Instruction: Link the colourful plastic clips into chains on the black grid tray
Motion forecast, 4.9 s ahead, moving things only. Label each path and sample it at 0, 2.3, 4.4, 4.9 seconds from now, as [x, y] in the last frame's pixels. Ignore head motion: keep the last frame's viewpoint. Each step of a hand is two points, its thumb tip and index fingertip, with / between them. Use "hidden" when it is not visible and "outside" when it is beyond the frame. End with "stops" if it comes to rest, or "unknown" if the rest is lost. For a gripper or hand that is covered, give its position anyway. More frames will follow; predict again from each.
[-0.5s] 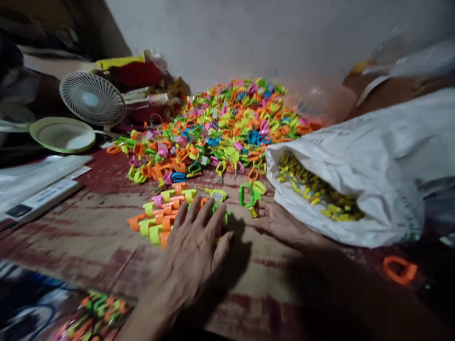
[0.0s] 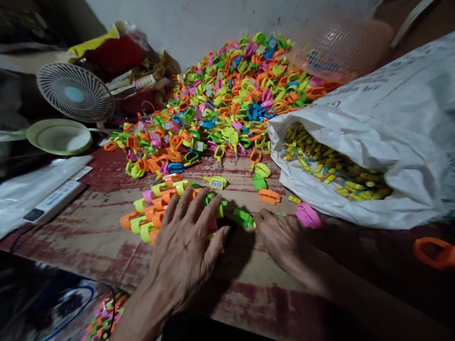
green plastic watch-shaped clip: [243, 219] [233, 226] hidden hidden
right hand: [263, 226]/[256, 226] [233, 235]/[225, 229] unknown

